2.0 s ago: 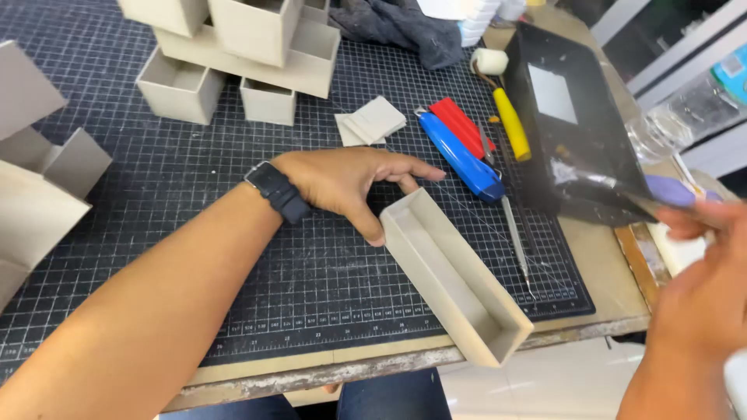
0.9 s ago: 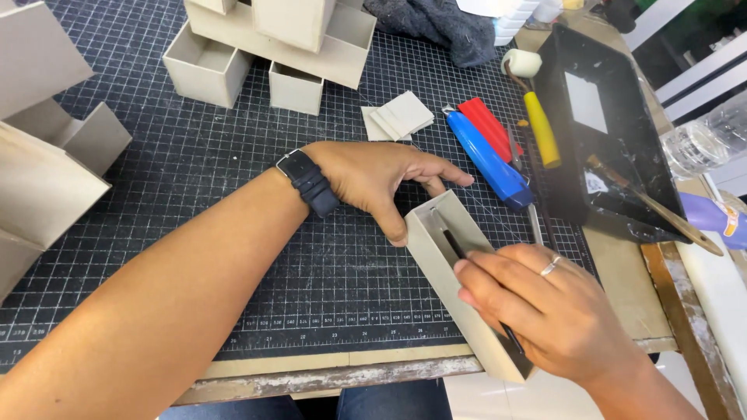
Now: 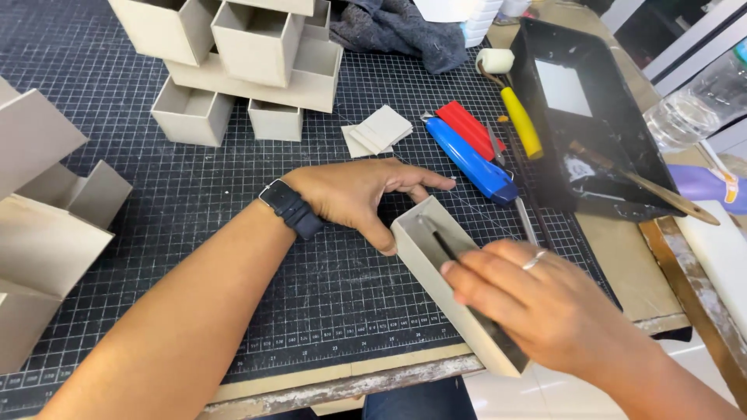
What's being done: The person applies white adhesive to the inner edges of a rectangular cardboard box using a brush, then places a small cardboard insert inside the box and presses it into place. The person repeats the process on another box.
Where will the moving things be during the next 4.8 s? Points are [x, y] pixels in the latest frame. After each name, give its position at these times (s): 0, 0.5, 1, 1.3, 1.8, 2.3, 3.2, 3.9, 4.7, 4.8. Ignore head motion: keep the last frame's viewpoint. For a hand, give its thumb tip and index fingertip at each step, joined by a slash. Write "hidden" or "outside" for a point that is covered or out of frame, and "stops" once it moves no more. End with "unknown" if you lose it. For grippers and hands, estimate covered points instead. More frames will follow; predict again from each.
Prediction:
long narrow cardboard box: [452, 283] [451, 283] [456, 283] [457, 282] [472, 291] [474, 291] [465, 289] [463, 293] [464, 298] [460, 300]
thin black-handled brush: [467, 278] [460, 286] [479, 280] [486, 283] [723, 208] [675, 177] [487, 292] [484, 299] [653, 187] [693, 191]
left hand: [388, 254]/[453, 184] [389, 253]/[454, 183] [392, 253]/[458, 182] [392, 253]/[458, 182] [394, 257]/[458, 193] [400, 253]/[457, 190] [395, 256]/[460, 189] [395, 258]/[459, 192] [398, 237]/[459, 214] [399, 235]/[461, 215]
right hand: [463, 295]/[449, 271] [462, 300]/[448, 276] [471, 298]/[464, 270] [476, 297]/[471, 269] [710, 188]/[666, 195] [673, 165]/[644, 188] [470, 296]/[470, 276] [469, 306]/[467, 281] [654, 178]/[628, 193] [711, 179]/[687, 184]

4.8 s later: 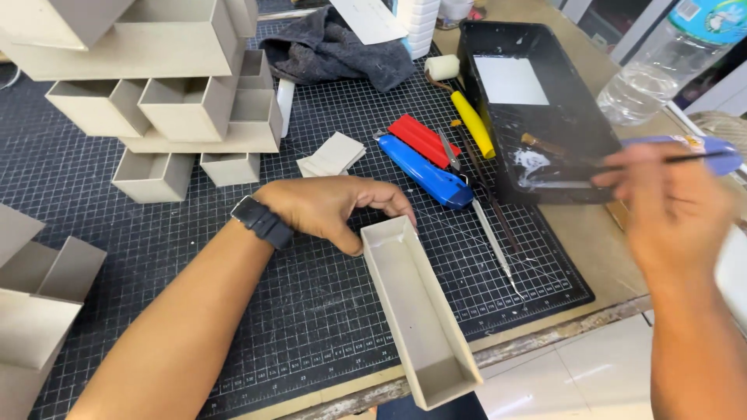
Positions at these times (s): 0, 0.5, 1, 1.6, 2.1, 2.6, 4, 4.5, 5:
long narrow cardboard box: [418, 307] [417, 307] [417, 306] [415, 306] [416, 306] [413, 309] [360, 267] [390, 264] [400, 261]
thin black-handled brush: [630, 165] [451, 266] [474, 258] [471, 257] [454, 265] [656, 178] [620, 164] [680, 218] [625, 171]
left hand: [355, 252]/[412, 223] [357, 248]/[417, 225] [358, 246]/[418, 229] [359, 248]/[419, 230] [359, 248]/[419, 229] [345, 239]/[397, 185] [405, 303]/[408, 284] [415, 297]/[429, 306] [427, 304]/[429, 303]
right hand: [643, 151]/[624, 158] [441, 267]/[428, 258] [473, 260]/[458, 247] [473, 259]/[457, 245] [444, 271]/[432, 248] [718, 162]/[658, 172] [627, 149]/[621, 175] outside/[669, 267] [630, 164]/[596, 169]

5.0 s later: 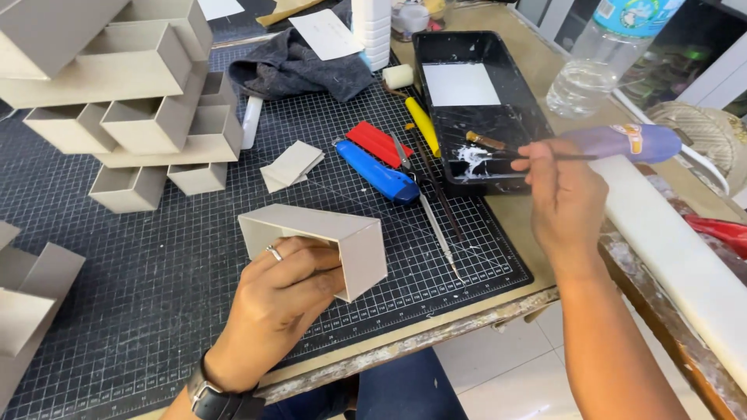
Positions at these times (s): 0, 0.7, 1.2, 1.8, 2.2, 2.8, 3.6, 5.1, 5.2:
long narrow cardboard box: [314, 244] [297, 248] [296, 248] [295, 250] [300, 247] [309, 253] [310, 250] [317, 248] [317, 247]
thin black-handled brush: [543, 157] [510, 300] [500, 317] [505, 317] [519, 315] [520, 278] [583, 180] [524, 309] [513, 308]
left hand: [341, 281]/[349, 282] [322, 286]/[336, 287] [326, 285]/[340, 282] [321, 286]/[333, 288] [323, 288]/[332, 292] [330, 297]/[347, 292] [332, 288]/[348, 289] [334, 283]/[360, 280] [333, 285]/[356, 274]
right hand: [544, 150]/[520, 158] [559, 301]/[522, 294] [546, 320]/[504, 311] [540, 319]/[504, 307] [555, 321]/[517, 309] [562, 285]/[523, 270] [623, 173]/[581, 175] [563, 319]/[541, 301] [544, 319]/[525, 303]

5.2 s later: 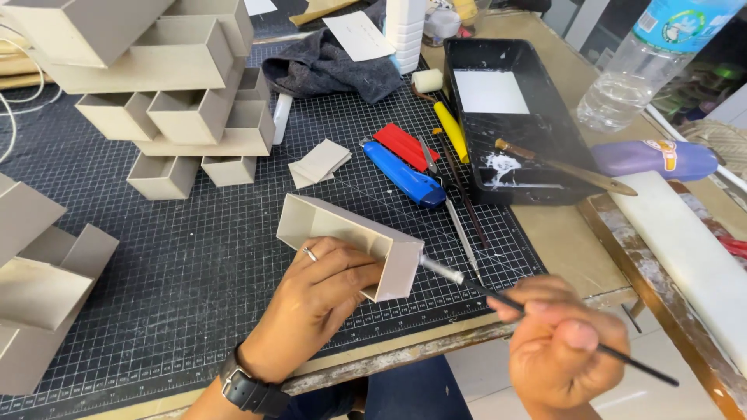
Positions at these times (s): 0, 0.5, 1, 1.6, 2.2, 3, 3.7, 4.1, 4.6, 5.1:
long narrow cardboard box: [351, 244] [352, 244] [355, 248] [355, 251] [342, 273] [352, 292] [361, 291] stops
thin black-handled brush: [545, 318] [539, 320] [562, 322] [552, 319] [625, 228] [572, 166] [388, 240] [372, 253] [381, 250] [356, 252]
left hand: [364, 282]/[386, 274] [370, 286]/[390, 269] [376, 294]/[396, 272] [375, 297]/[395, 272] [359, 317]/[394, 289] [353, 309]/[398, 303] [370, 329]/[408, 315] stops
right hand: [578, 333]/[558, 315] [581, 336]/[539, 312] [608, 337]/[571, 313] [595, 337]/[559, 310] [686, 247]/[643, 236] [579, 146]/[570, 168] [384, 243]/[373, 242] [365, 258]/[352, 251] [359, 250]/[365, 249] [337, 254]/[334, 252]

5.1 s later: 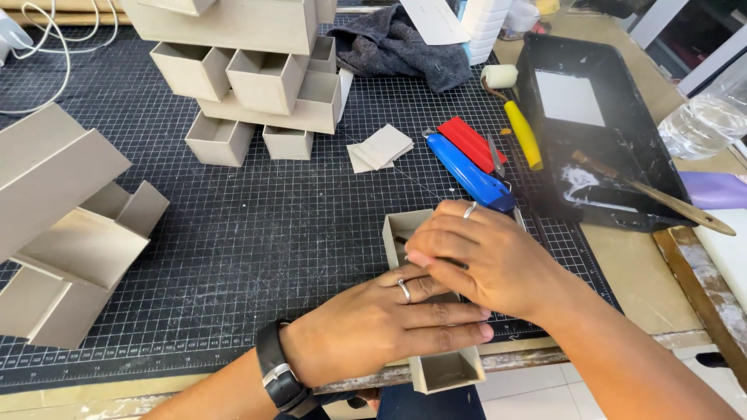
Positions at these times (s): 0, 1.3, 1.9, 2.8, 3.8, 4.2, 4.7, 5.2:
long narrow cardboard box: [432, 299] [447, 299] [448, 299] [448, 292] stops
thin black-handled brush: [438, 257] [517, 309] [456, 298] [456, 283] [463, 278] [458, 285] [458, 285] [447, 292]
left hand: [443, 338]/[488, 331] [380, 266]/[439, 177] [385, 269]/[442, 185] stops
right hand: [417, 255]/[412, 253] [514, 324]/[501, 298] [439, 307]/[444, 287] [438, 292]/[444, 274] [436, 275]/[453, 263] [429, 284]/[450, 267] [429, 282]/[446, 270] [419, 296]/[437, 280]

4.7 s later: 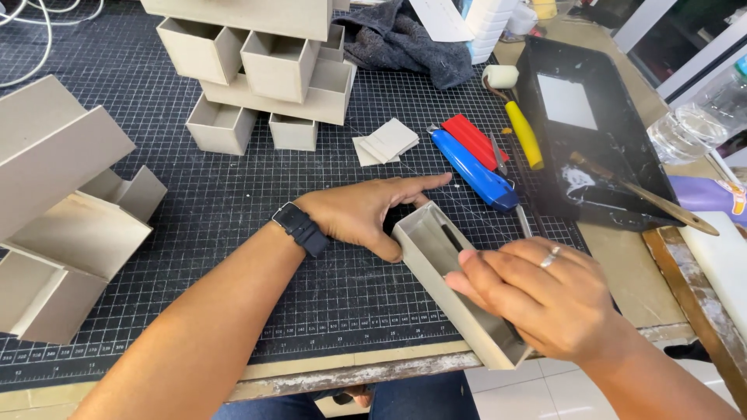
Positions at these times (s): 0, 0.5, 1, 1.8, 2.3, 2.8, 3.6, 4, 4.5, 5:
long narrow cardboard box: [459, 285] [458, 287] [459, 287] [457, 287] [457, 287] [467, 286] [483, 294] stops
thin black-handled brush: [479, 278] [467, 285] [481, 278] [471, 279] [468, 282] [566, 266] [701, 192] [556, 280] [536, 270] [524, 265]
left hand: [399, 259]/[451, 174] [398, 259]/[450, 176] [397, 259]/[449, 178] [398, 260]/[451, 176] [396, 258]/[454, 178] [397, 258]/[452, 177] [415, 228]/[505, 246] [475, 322]/[518, 327] stops
right hand: [448, 275]/[468, 262] [437, 289]/[457, 273] [452, 280]/[472, 264] [445, 277]/[463, 267] [438, 278]/[457, 268] [544, 268]/[551, 253] [718, 169]/[690, 182] [552, 275]/[546, 268] [527, 272]/[528, 256] [508, 275]/[510, 252]

